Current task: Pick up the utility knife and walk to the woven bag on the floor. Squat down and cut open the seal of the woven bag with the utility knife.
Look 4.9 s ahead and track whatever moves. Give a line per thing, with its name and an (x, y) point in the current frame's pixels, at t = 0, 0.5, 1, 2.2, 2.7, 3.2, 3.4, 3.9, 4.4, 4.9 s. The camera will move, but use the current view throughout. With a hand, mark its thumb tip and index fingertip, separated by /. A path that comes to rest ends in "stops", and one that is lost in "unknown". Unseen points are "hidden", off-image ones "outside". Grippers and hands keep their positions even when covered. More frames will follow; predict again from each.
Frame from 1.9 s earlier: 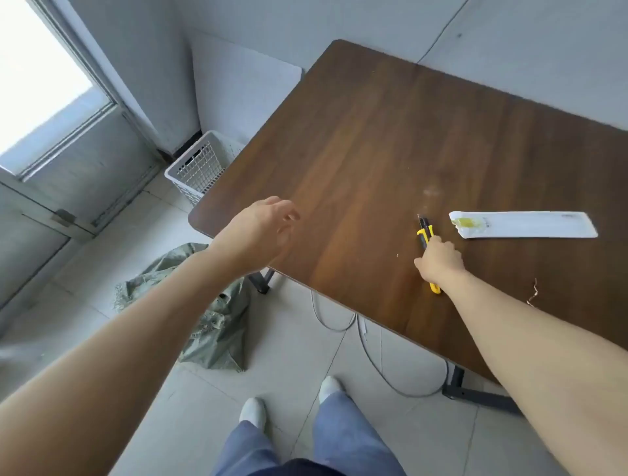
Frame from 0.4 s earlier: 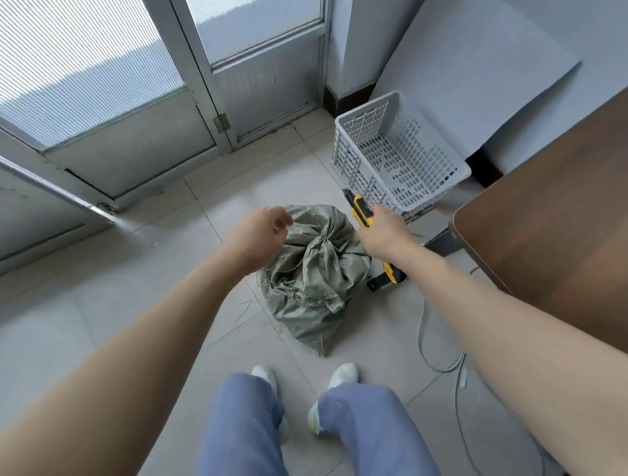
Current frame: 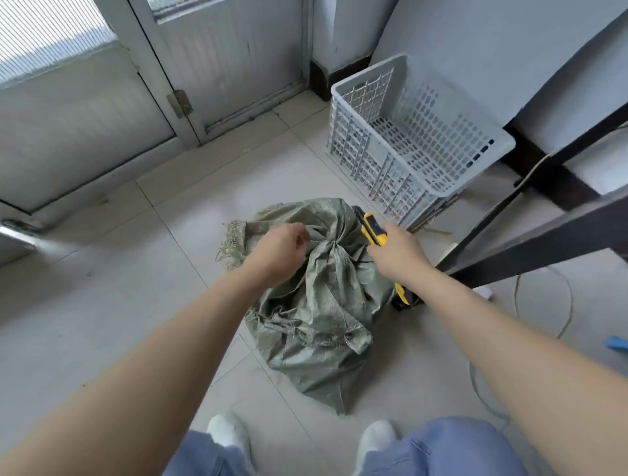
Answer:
yellow and black utility knife: (386, 255) (360, 266) (332, 269) (343, 288) (347, 295) stops
green woven bag: (314, 297) (311, 304) (295, 310) stops
left hand: (304, 240)/(309, 240) (319, 256)/(311, 253) (298, 281)/(298, 277) (311, 279)/(311, 266) (313, 274)/(316, 255) (317, 271)/(317, 256) (315, 271)/(314, 251) (316, 271)/(315, 252) (316, 271)/(314, 249) (316, 269)/(313, 247)
right hand: (373, 244)/(383, 229) (348, 258)/(356, 250) (309, 259)/(324, 265) (319, 282)/(336, 287) (324, 284)/(340, 291) (323, 281)/(341, 287) (323, 282)/(341, 294) (322, 281)/(339, 291) (320, 280)/(338, 289) (321, 278)/(337, 279)

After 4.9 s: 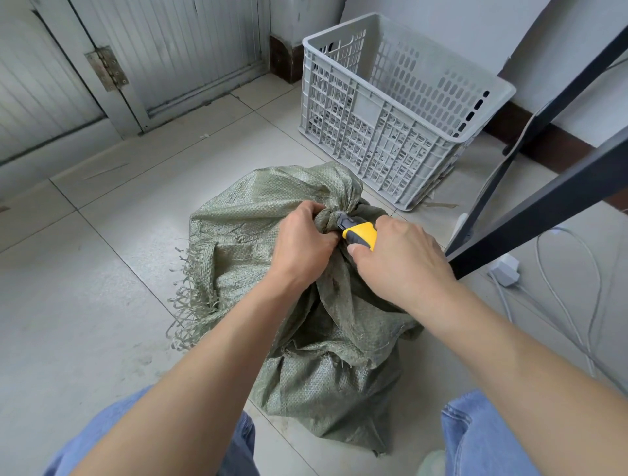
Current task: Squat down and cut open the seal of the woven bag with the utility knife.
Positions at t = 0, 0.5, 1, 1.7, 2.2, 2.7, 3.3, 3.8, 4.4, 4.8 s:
yellow and black utility knife: (391, 254) (383, 261) (396, 254) (395, 246) (385, 243) (375, 259) (385, 247) (403, 250) (398, 250) (396, 244)
left hand: (331, 230)/(321, 202) (333, 236)/(329, 220) (338, 225)/(336, 197) (331, 230)/(323, 229) (328, 237)/(321, 238) (330, 235)/(322, 243) (322, 242)/(315, 247) (322, 238)/(324, 234) (325, 237)/(324, 238) (323, 239)/(323, 243)
right hand: (348, 235)/(370, 235) (344, 234)/(366, 244) (352, 228)/(373, 215) (345, 228)/(365, 215) (344, 237)/(366, 237) (332, 240)/(351, 242) (341, 239)/(355, 230) (356, 252)/(376, 236) (348, 246)/(374, 245) (357, 228)/(366, 215)

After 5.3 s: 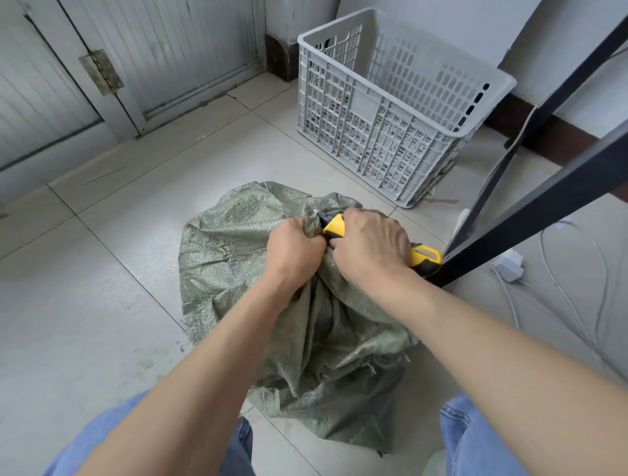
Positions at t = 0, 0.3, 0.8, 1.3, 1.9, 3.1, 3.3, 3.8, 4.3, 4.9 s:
yellow and black utility knife: (378, 241) (371, 264) (380, 274) (375, 272) (390, 250) (393, 192) (379, 212) (456, 217) (422, 199) (412, 219)
green woven bag: (300, 309) (299, 311) (298, 312) (301, 314) (318, 319) (329, 316) (330, 310) (338, 301) (347, 316) (337, 318)
left hand: (317, 241)/(313, 245) (319, 244)/(316, 247) (324, 250)/(322, 253) (320, 248)/(317, 254) (334, 259)/(329, 220) (267, 177)/(281, 190) (294, 132)/(313, 135) (327, 212)/(366, 157) (361, 220)/(353, 238) (352, 236)/(350, 237)
right hand: (334, 235)/(347, 228) (328, 244)/(340, 247) (338, 252)/(351, 258) (333, 253)/(347, 256) (343, 218)/(361, 229) (333, 155)/(358, 169) (319, 191)/(332, 187) (422, 199)/(422, 208) (353, 173)/(377, 171) (359, 195)/(373, 197)

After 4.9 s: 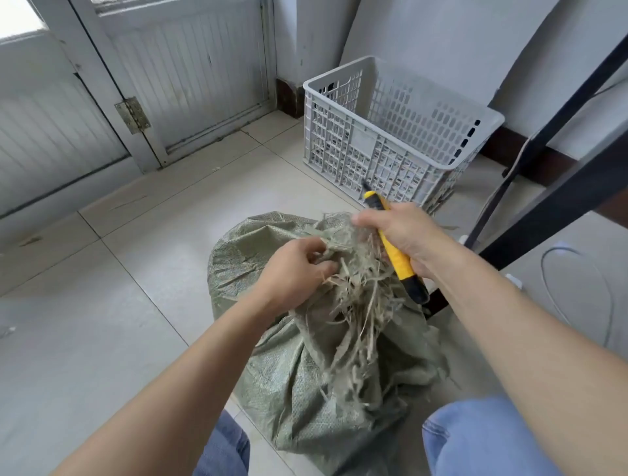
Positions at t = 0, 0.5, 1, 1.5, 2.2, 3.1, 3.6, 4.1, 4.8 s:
yellow and black utility knife: (394, 246) (376, 264) (385, 253) (398, 252) (351, 255) (349, 267) (349, 257) (343, 259) (352, 243)
green woven bag: (326, 336) (325, 336) (322, 331) (324, 335) (318, 329) (313, 341) (311, 340) stops
left hand: (341, 261)/(339, 261) (268, 236)/(280, 234) (290, 219)/(300, 184) (278, 251)/(276, 217) (310, 230)/(295, 217) (290, 257)/(301, 251) (291, 250)/(292, 243) (293, 245)/(299, 232) (301, 265)/(305, 249)
right hand: (346, 225)/(359, 226) (320, 257)/(340, 251) (354, 251)/(362, 241) (372, 251)/(374, 241) (321, 248)/(320, 232) (316, 253)/(321, 244) (322, 245)/(326, 232) (299, 237)/(308, 234) (316, 229)/(328, 220)

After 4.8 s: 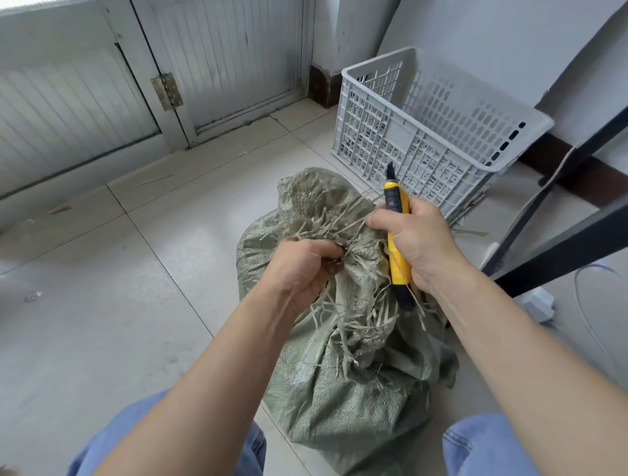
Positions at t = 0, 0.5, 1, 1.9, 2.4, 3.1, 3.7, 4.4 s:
yellow and black utility knife: (398, 238) (403, 233) (434, 243) (433, 258) (424, 276) (425, 274) (433, 240) (409, 256)
left hand: (341, 257)/(346, 240) (363, 217)/(352, 216) (369, 255)/(360, 217) (360, 255)/(362, 235) (367, 251)/(367, 253) (357, 251)/(354, 257) (309, 257)/(312, 249) (319, 242)/(321, 210)
right hand: (360, 220)/(375, 212) (362, 212)/(379, 208) (386, 198)/(403, 204) (365, 253)/(389, 237) (374, 237)/(399, 230) (375, 226)/(379, 237) (396, 205)/(420, 204) (351, 232)/(370, 225)

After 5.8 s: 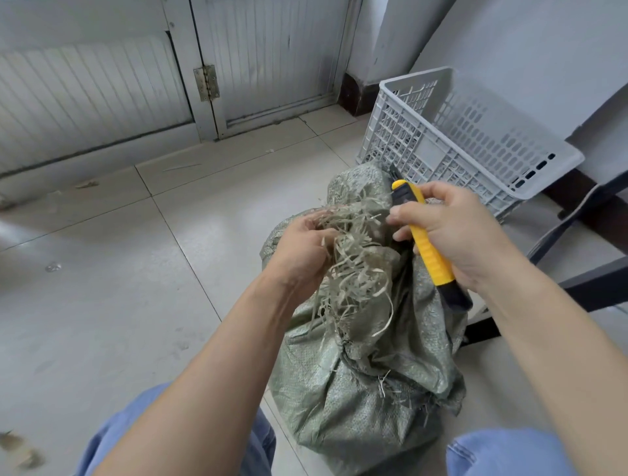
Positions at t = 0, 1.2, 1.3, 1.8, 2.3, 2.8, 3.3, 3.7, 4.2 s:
yellow and black utility knife: (427, 243) (407, 217) (414, 212) (398, 216) (428, 206) (307, 199) (328, 208) (383, 239) (431, 213)
left hand: (347, 244)/(359, 229) (344, 236)/(352, 227) (343, 234)/(349, 227) (348, 239)/(348, 222) (314, 243)/(327, 239) (347, 283)/(354, 291) (324, 252)/(337, 242) (313, 203)/(309, 188) (348, 244)/(351, 244)
right hand: (389, 213)/(399, 201) (364, 205)/(377, 193) (372, 198)/(384, 185) (353, 200)/(379, 188) (384, 204)/(400, 186) (269, 194)/(283, 172) (282, 205)/(289, 192) (345, 228)/(354, 219) (382, 176)/(407, 184)

